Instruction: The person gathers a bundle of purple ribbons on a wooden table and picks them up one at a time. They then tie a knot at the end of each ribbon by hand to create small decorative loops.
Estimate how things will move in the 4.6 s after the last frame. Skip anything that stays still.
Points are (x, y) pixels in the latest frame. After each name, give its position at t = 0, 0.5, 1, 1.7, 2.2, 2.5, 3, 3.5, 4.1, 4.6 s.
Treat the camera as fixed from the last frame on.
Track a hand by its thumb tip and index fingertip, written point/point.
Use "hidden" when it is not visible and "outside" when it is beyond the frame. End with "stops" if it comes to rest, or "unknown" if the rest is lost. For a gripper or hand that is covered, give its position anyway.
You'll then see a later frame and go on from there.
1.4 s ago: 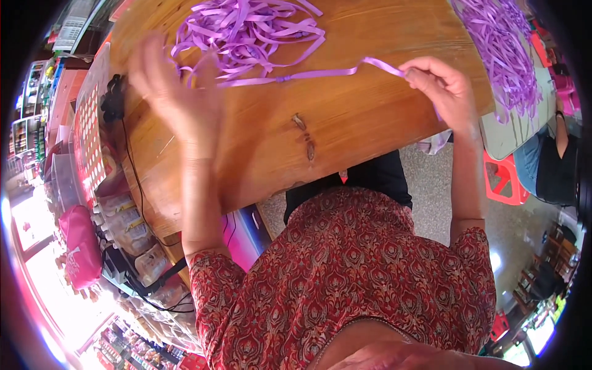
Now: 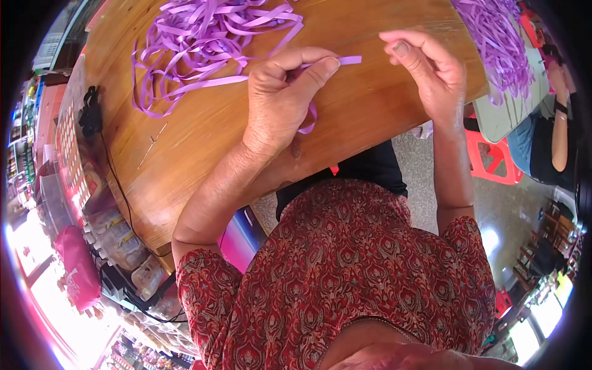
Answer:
purple ribbon: (301, 68) (302, 79) (301, 80) (314, 105) (324, 102) stops
left hand: (333, 65)/(335, 64) (336, 83)/(342, 73) (342, 76)/(340, 75) (332, 74)/(333, 67) (333, 66)/(336, 53) (336, 68)/(335, 58) (329, 65)/(334, 61) (330, 68)/(329, 67) stops
right hand: (394, 46)/(383, 37) (361, 80)/(351, 69) (362, 77)/(356, 64) (365, 96)/(357, 89) (353, 72)/(340, 48) (348, 71)/(337, 52) (348, 79)/(336, 51) (356, 80)/(342, 55) (356, 69)/(357, 49) (365, 82)/(370, 73)

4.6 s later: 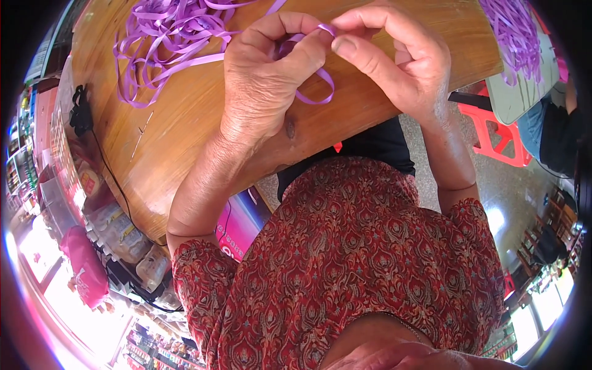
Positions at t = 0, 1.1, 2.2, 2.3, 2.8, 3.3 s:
purple ribbon: (324, 74) (335, 80) (333, 78) (331, 77) (333, 78) (317, 57)
left hand: (330, 35)/(327, 32) (318, 35)/(325, 20) (343, 51)/(341, 31) (340, 48)/(338, 32) (335, 44)/(340, 34) (350, 57)/(352, 54)
right hand: (371, 49)/(376, 39) (361, 24)/(358, 8) (381, 54)/(386, 54) (389, 53)/(392, 49) (351, 28)/outside (390, 61)/(392, 47)

